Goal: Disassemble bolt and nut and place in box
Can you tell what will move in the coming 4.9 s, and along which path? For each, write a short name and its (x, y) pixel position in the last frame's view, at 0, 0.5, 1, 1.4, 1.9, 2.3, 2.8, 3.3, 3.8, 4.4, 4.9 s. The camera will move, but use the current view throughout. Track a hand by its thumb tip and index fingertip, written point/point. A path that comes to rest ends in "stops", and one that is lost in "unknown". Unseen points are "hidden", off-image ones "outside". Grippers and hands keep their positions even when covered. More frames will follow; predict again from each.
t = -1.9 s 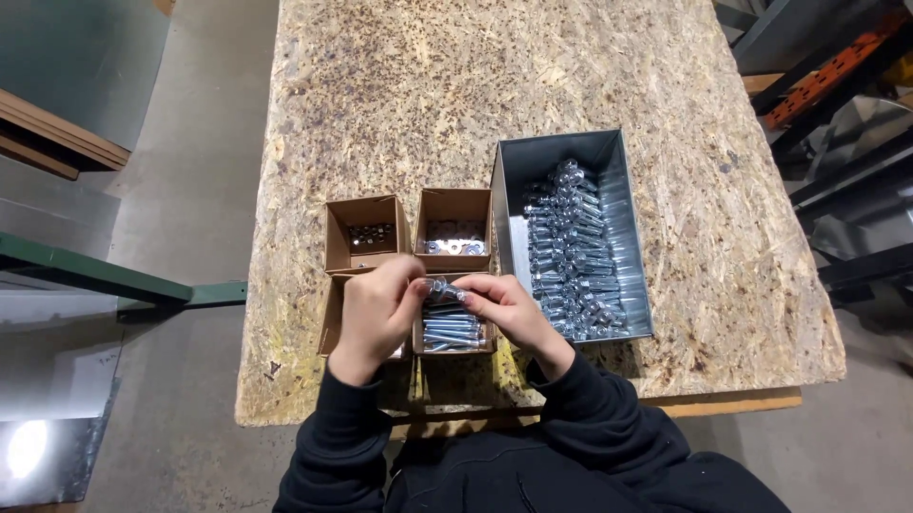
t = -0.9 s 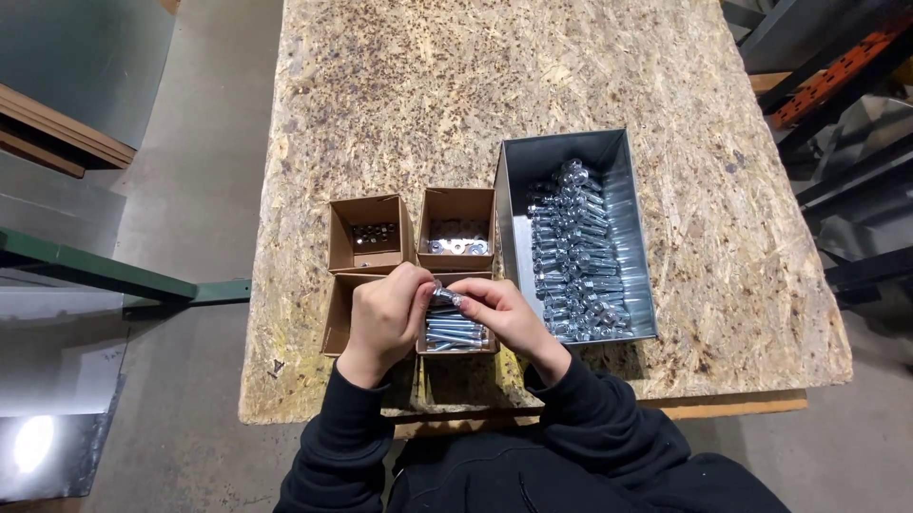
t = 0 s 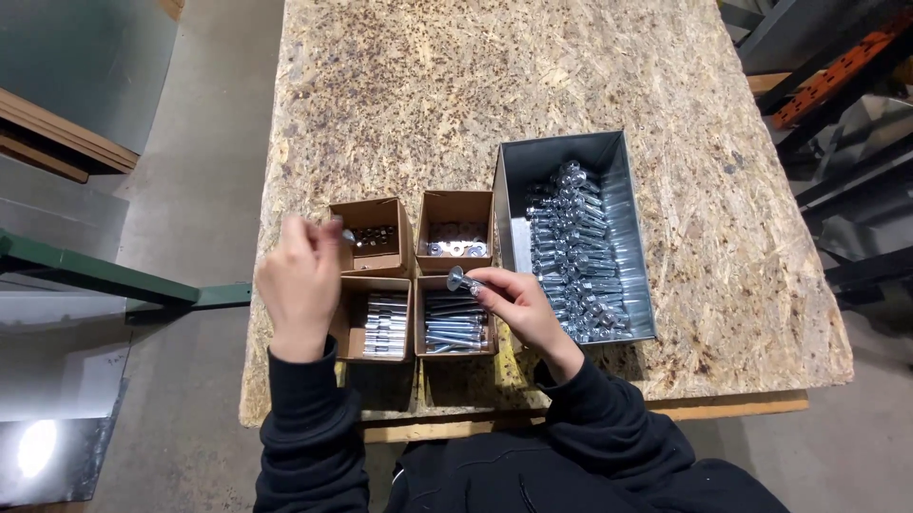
steel bolt: (471, 285) (480, 275) (473, 287) (499, 256) (488, 268) (463, 288) (484, 275) (480, 278) hidden hidden hidden
flat steel washer: (455, 278) (467, 268) (457, 280) (450, 220) hidden hidden hidden hidden hidden hidden hidden
steel anchor sleeve: (474, 286) (482, 277) (474, 289) (502, 257) (485, 266) (377, 278) (387, 302) hidden hidden hidden hidden
left hand: (333, 219)/(320, 244) (358, 246)/(353, 262) (458, 284)/(463, 270) (445, 215)/(448, 219) (436, 261)/(441, 242) (348, 276)/(353, 272) (375, 299)/(365, 313) (358, 295)/(355, 308) (366, 296)/(370, 301) (457, 310)/(457, 300) (458, 312)/(458, 309)
right hand: (475, 285)/(460, 278) (482, 279)/(467, 272) (472, 288)/(457, 281) (508, 265)/(495, 257) (495, 277)/(480, 263) (468, 300)/(460, 286) (489, 284)/(481, 274) (486, 285)/(480, 275) (502, 264)/(503, 245) (604, 271)/(592, 254) (595, 260)/(586, 242)

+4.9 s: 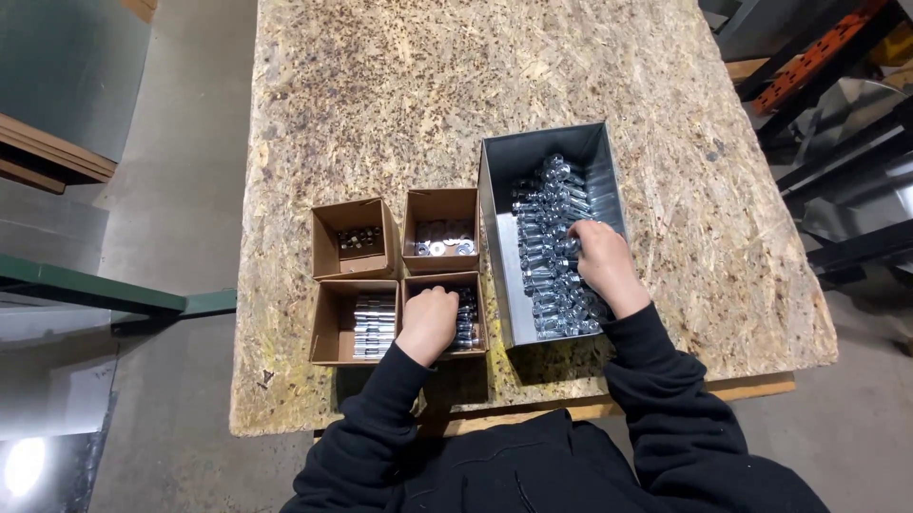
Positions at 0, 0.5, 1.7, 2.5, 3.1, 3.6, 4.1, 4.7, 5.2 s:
steel bolt: (575, 237) hidden (455, 283) (447, 293) (454, 290) (459, 289) (469, 279) (463, 283) (494, 254)
steel hex nut: hidden hidden (428, 287) (417, 295) (429, 289) (396, 260) (365, 264) stops
flat steel washer: hidden hidden (446, 277) (435, 291) (444, 287) (449, 285) (459, 274) (451, 278) (425, 219)
steel anchor sleeve: hidden hidden (458, 284) (449, 295) (457, 289) (462, 290) (472, 281) (466, 285) (498, 257)
left hand: (446, 312)/(446, 308) (445, 309)/(448, 306) (416, 272)/(417, 266) (421, 279)/(421, 290) (435, 285)/(435, 270) (406, 267)/(400, 287) (314, 216)/(303, 228) (449, 295)/(453, 262) (444, 234)/(426, 214)
right hand: (581, 253)/(571, 236) (549, 257)/(544, 225) (455, 286)/(443, 279) (449, 296)/(437, 292) (458, 287)/(441, 285) (459, 287)/(444, 282) (471, 277)/(455, 272) (463, 282)/(448, 279) (499, 258)/(486, 250)

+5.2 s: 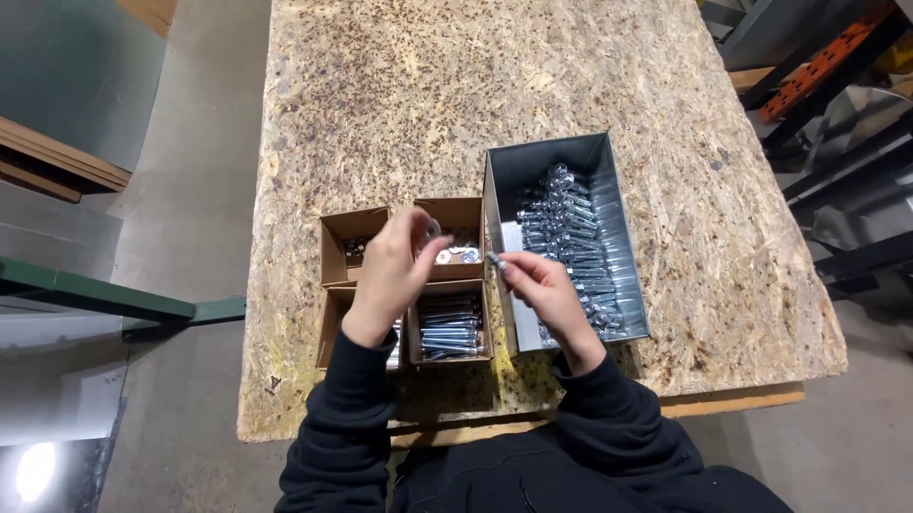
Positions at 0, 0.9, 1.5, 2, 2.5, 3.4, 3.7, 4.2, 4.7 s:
steel bolt: (498, 262) (469, 290) (470, 285) (460, 290) hidden hidden hidden hidden hidden
steel anchor sleeve: (502, 265) (453, 284) (374, 311) hidden hidden hidden hidden hidden hidden
steel bolt with sleeve: hidden hidden hidden hidden hidden (578, 245) (528, 271) (463, 295) (458, 294)
steel hex nut: hidden hidden hidden hidden hidden (571, 243) (516, 274) (443, 291) (436, 291)
left hand: (449, 242)/(431, 222) (443, 286)/(445, 276) (360, 306)/(352, 321) (355, 299)/(352, 310) (368, 298)/(372, 295) (482, 302)/(484, 300) (491, 285)/(490, 264) (437, 277)/(435, 310) (431, 284)/(427, 300)
right hand: (503, 265)/(491, 258) (456, 301)/(452, 272) (473, 293)/(467, 282) (471, 298)/(460, 284) (525, 267)/(522, 248) (574, 254)/(571, 238) (527, 273)/(514, 258) (463, 298)/(450, 284) (463, 298)/(450, 287)

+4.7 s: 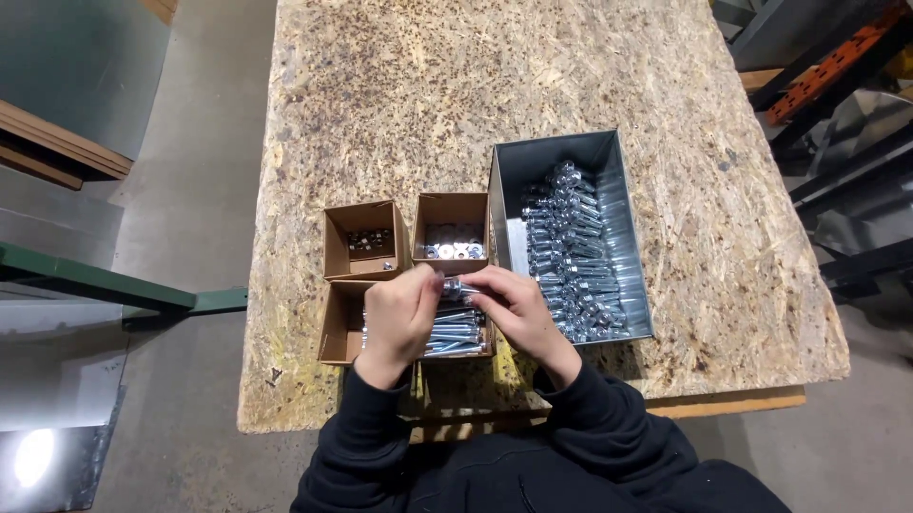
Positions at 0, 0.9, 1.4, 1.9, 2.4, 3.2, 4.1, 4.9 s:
left hand: (438, 279)/(433, 295) (431, 270)/(413, 314) (444, 279)/(432, 302) (429, 253)/(433, 312) (442, 270)/(429, 301) (435, 269)/(425, 302) (435, 266)/(417, 310) (439, 266)/(422, 311)
right hand: (469, 294)/(457, 282) (452, 305)/(443, 291) (456, 301)/(448, 288) (455, 289)/(455, 279) (456, 297)/(455, 284) (455, 297)/(454, 286) (462, 293)/(453, 288) (462, 291)/(457, 285)

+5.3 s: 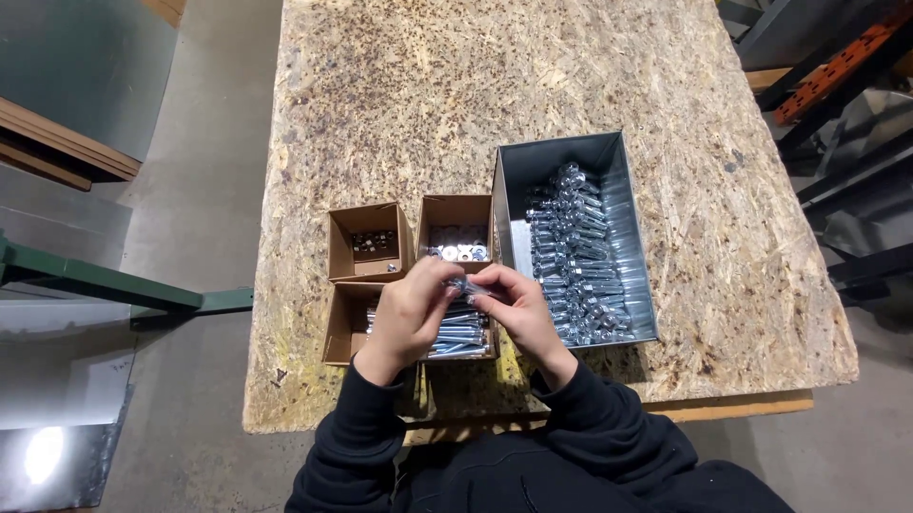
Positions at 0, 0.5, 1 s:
steel hex nut: (455, 284) (373, 238) (372, 267)
left hand: (455, 286)/(467, 269) (380, 248)/(373, 278) (339, 243)/(342, 277)
right hand: (468, 298)/(467, 282) (482, 284)/(481, 271) (485, 281)/(487, 268)

